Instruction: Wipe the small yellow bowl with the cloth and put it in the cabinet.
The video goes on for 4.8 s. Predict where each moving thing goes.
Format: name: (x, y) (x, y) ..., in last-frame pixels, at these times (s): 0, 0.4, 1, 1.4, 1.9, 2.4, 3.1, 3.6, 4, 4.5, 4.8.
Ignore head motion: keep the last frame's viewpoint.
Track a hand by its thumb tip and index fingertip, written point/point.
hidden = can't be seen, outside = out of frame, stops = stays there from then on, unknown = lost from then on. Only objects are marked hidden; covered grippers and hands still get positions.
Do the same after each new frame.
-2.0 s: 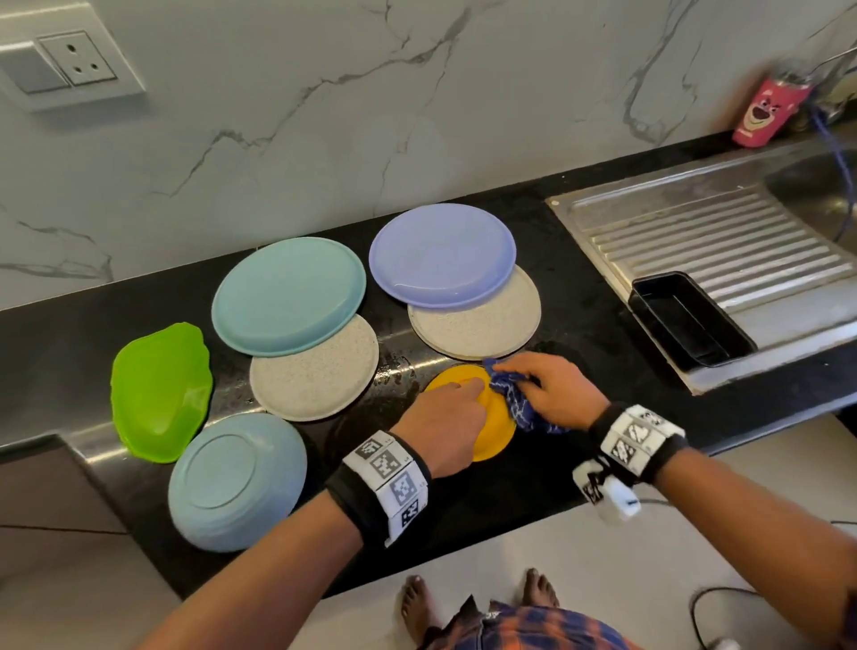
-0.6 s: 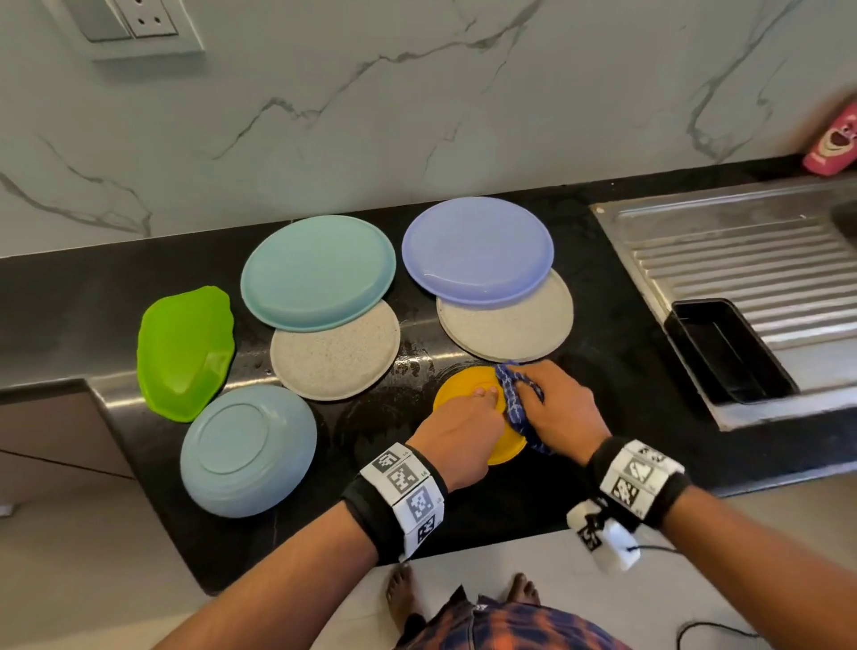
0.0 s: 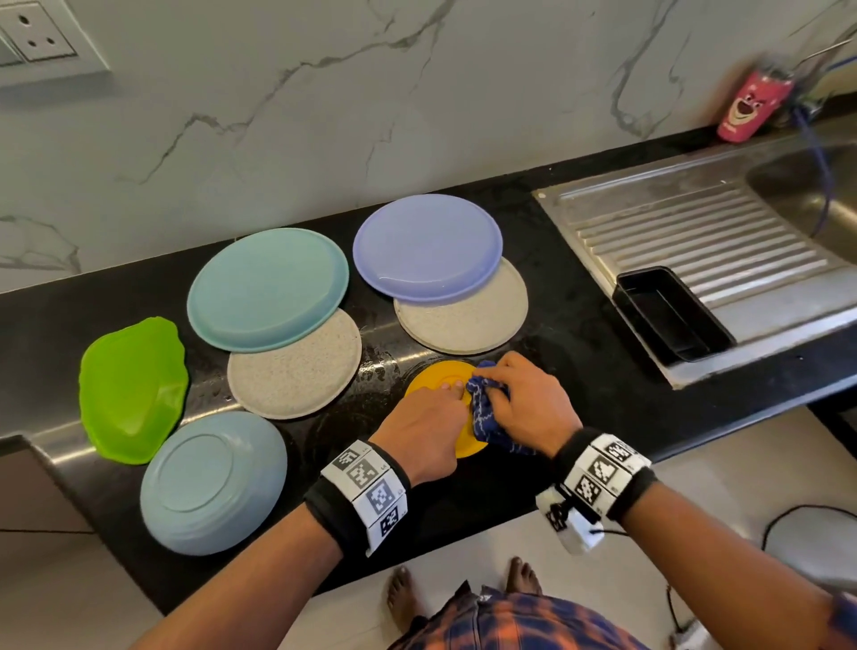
small yellow bowl: (449, 405) (457, 404) (464, 409) (474, 404) (524, 383) (507, 421) (515, 411) (507, 421) (491, 414) stops
blue checked cloth: (485, 409) (484, 501) (680, 301) (670, 309) (596, 398) (547, 431) (510, 391) (496, 445) (479, 436) (487, 441) (488, 447)
left hand: (441, 437)/(450, 402) (451, 432)/(457, 386) (471, 414)/(466, 367) (478, 402)/(464, 360) (491, 389)/(507, 386) (451, 408)/(469, 398) (482, 419)/(480, 381) (462, 425)/(472, 390) (447, 391)/(444, 380) (451, 391)/(461, 396) (465, 391)/(463, 385)
right hand: (487, 387)/(470, 373) (480, 476)/(454, 454) (680, 277)/(668, 264) (677, 285)/(662, 272) (578, 377)/(546, 344) (533, 404)/(496, 384) (506, 417)/(510, 395) (518, 441)/(474, 432) (501, 434)/(460, 425) (512, 428)/(467, 439) (514, 436)/(469, 441)

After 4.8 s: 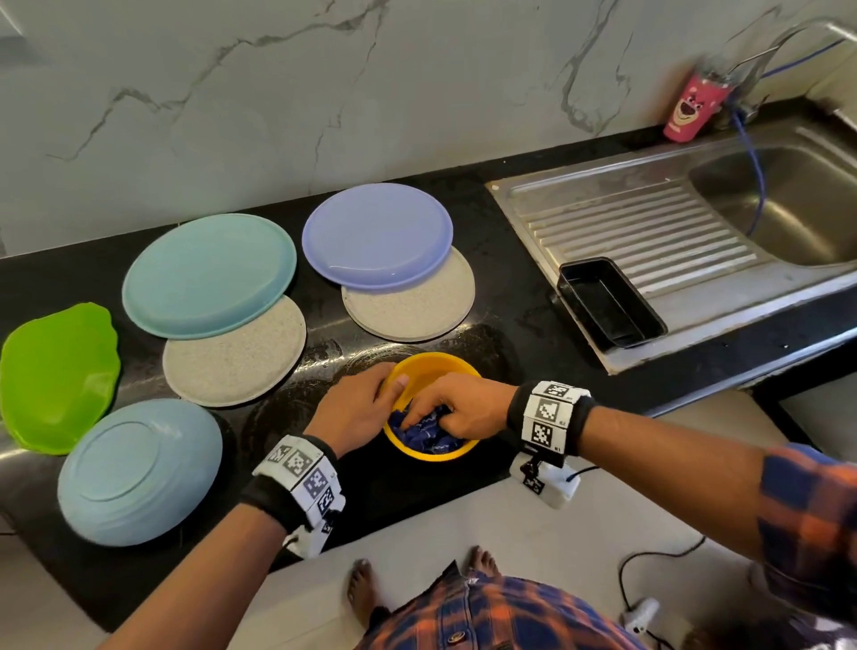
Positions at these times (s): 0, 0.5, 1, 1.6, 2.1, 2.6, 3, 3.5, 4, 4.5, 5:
small yellow bowl: (433, 405) (435, 422) (418, 406) (420, 405) (412, 416) (405, 407) (404, 413) (405, 410) (415, 422) (410, 416) (417, 415)
blue checked cloth: (426, 432) (439, 450) (400, 435) (405, 431) (419, 442) (391, 434) (407, 439) (404, 436) (422, 411) (424, 422) (428, 413)
left hand: (404, 376)/(405, 371) (420, 379)/(431, 361) (385, 384)/(389, 366) (394, 380)/(389, 384) (396, 381)/(402, 370) (369, 386)/(371, 367) (388, 377)/(394, 360) (370, 392)/(375, 368) (376, 392)/(390, 362) (378, 390)/(392, 357) (386, 388)/(393, 364)
right hand: (451, 419)/(408, 426) (455, 425)/(421, 452) (423, 427)/(382, 430) (430, 422)/(386, 422) (433, 420)/(404, 450) (412, 420)/(372, 429) (426, 419)/(389, 445) (425, 418)/(386, 443) (421, 400)/(425, 403) (431, 421)/(453, 411) (422, 395)/(417, 395)

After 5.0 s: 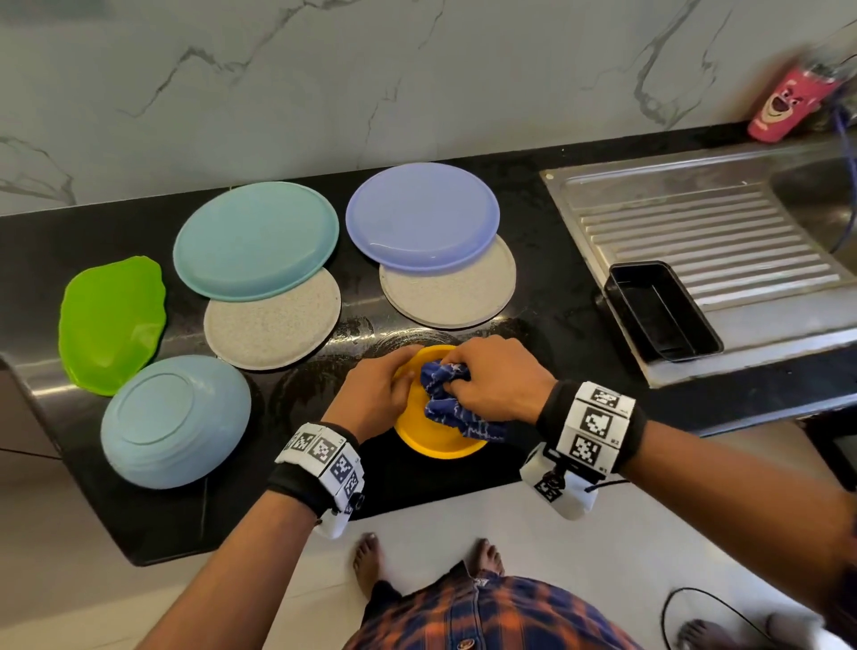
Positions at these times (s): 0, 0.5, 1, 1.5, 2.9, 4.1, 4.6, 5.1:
blue checked cloth: (453, 403) (444, 402) (421, 399) (423, 411) (459, 379) (444, 397) (443, 435) (421, 429)
left hand: (414, 372)/(423, 349) (394, 378)/(410, 371) (398, 379)/(415, 368) (399, 379)/(411, 370) (417, 377)/(431, 351) (404, 376)/(419, 369) (404, 383)/(419, 376) (404, 373)/(410, 371)
right hand: (449, 384)/(444, 383) (445, 379)/(438, 363) (419, 396)/(412, 370) (431, 410)/(404, 398) (472, 375)/(477, 376) (455, 385)/(435, 373) (443, 414)/(449, 424) (422, 419)/(420, 434)

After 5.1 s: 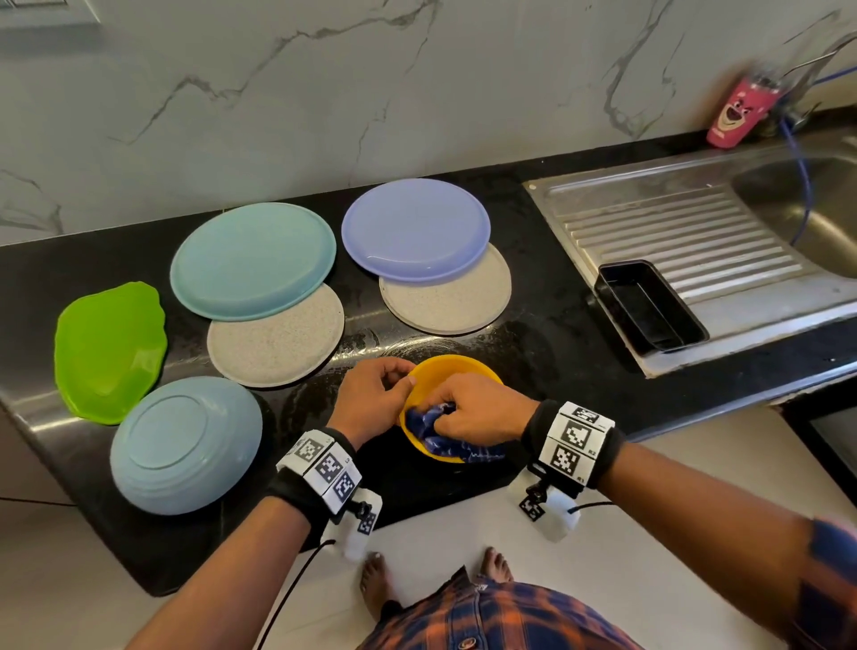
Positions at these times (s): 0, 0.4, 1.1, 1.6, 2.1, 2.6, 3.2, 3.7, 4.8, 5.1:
small yellow bowl: (451, 407) (448, 410) (442, 403) (449, 393) (447, 388) (434, 394) (434, 408) (435, 400) (497, 372) (496, 357)
blue checked cloth: (439, 432) (437, 382) (470, 425) (428, 397) (433, 407) (435, 418) (441, 386) (446, 413) (658, 314) (676, 309)
left hand: (417, 379)/(421, 377) (411, 375)/(416, 374) (404, 376)/(413, 365) (406, 368)/(418, 358) (401, 370)/(410, 360) (395, 370)/(400, 363) (397, 383)/(400, 360) (404, 379)/(412, 354) (458, 350)/(458, 333) (456, 335)/(454, 320)
right hand: (439, 422)/(438, 436) (454, 381)/(447, 382) (451, 409)/(476, 401) (436, 384)/(432, 397) (429, 384)/(441, 397) (425, 399)/(403, 404) (449, 377)/(453, 374) (451, 407)/(476, 410) (644, 308)/(642, 284) (654, 267)/(655, 253)

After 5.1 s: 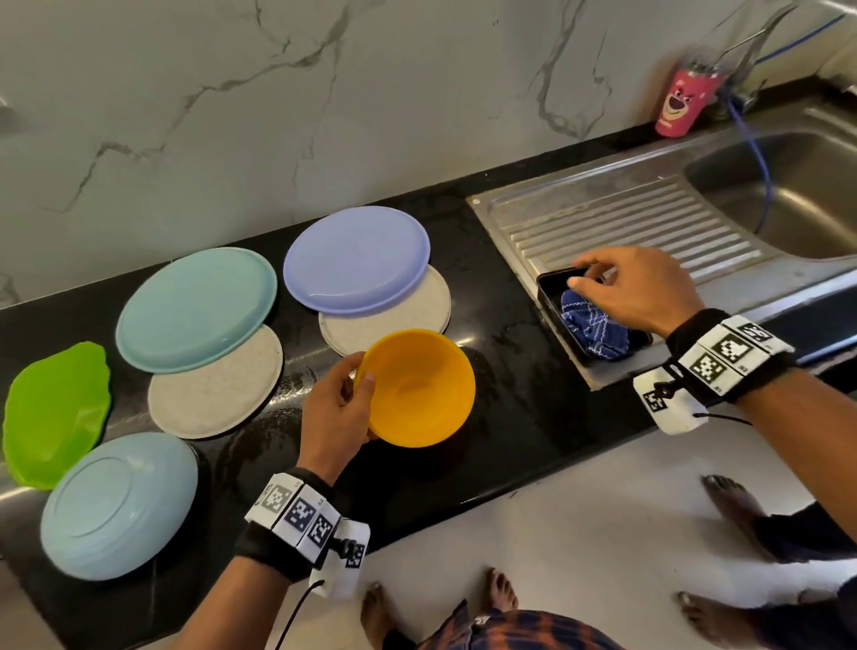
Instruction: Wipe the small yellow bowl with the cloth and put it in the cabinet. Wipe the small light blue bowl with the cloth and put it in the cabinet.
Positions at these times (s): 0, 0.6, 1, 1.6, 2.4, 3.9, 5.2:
small yellow bowl: (415, 389) (99, 231) hidden outside outside hidden hidden
small light blue bowl: (119, 505) (119, 505) (119, 505) (119, 505) (119, 505) (119, 505) (345, 450)
left hand: (370, 371)/(370, 355) outside unknown
right hand: (569, 279)/(574, 264) (161, 134)/(164, 123) unknown

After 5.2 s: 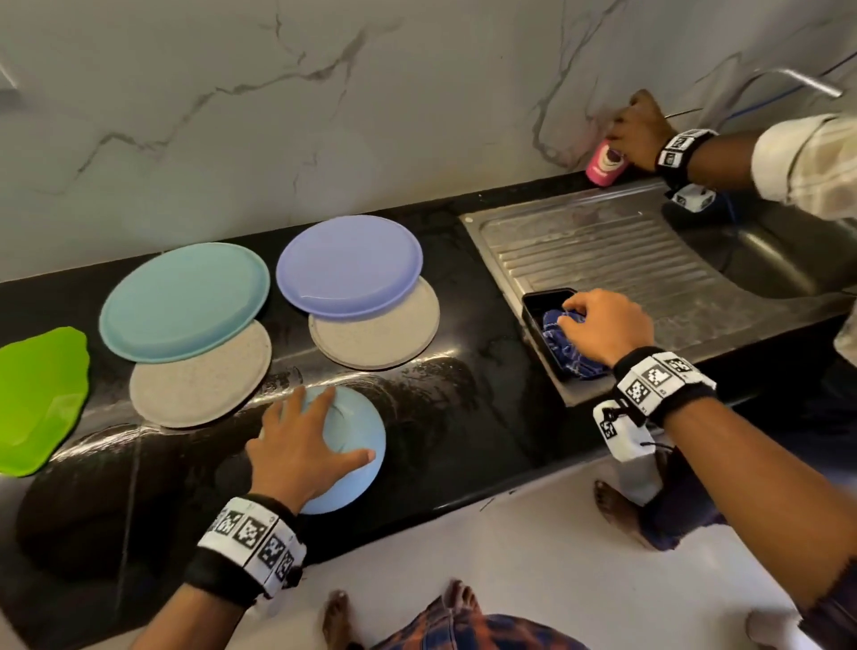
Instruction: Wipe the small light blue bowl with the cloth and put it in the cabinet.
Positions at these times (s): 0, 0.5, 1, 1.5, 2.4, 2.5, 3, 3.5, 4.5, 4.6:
blue checked cloth: (569, 342) (578, 333) (421, 354) (291, 409) (282, 400) (296, 406) (260, 398) (275, 397) (240, 403) (230, 411)
small light blue bowl: (331, 448) (390, 425) (345, 436) (294, 460) (291, 458) (290, 456) (287, 453) (277, 449) (275, 457) (272, 459)
left hand: (372, 449)/(331, 383) (397, 439)/(350, 384) (355, 445)/(303, 399) (317, 473)/(255, 422) (316, 485)/(255, 422) (316, 483)/(256, 419) (315, 483)/(259, 414) (313, 485)/(258, 419) (311, 488)/(269, 431) (313, 491)/(275, 452)
right hand: (561, 321)/(562, 309) (569, 329)/(576, 324) (418, 357)/(403, 335) (317, 416)/(302, 390) (296, 416)/(307, 400) (307, 425)/(323, 403) (279, 413)/(282, 406) (298, 413)/(310, 409) (273, 418)/(280, 416) (269, 423)/(270, 420)

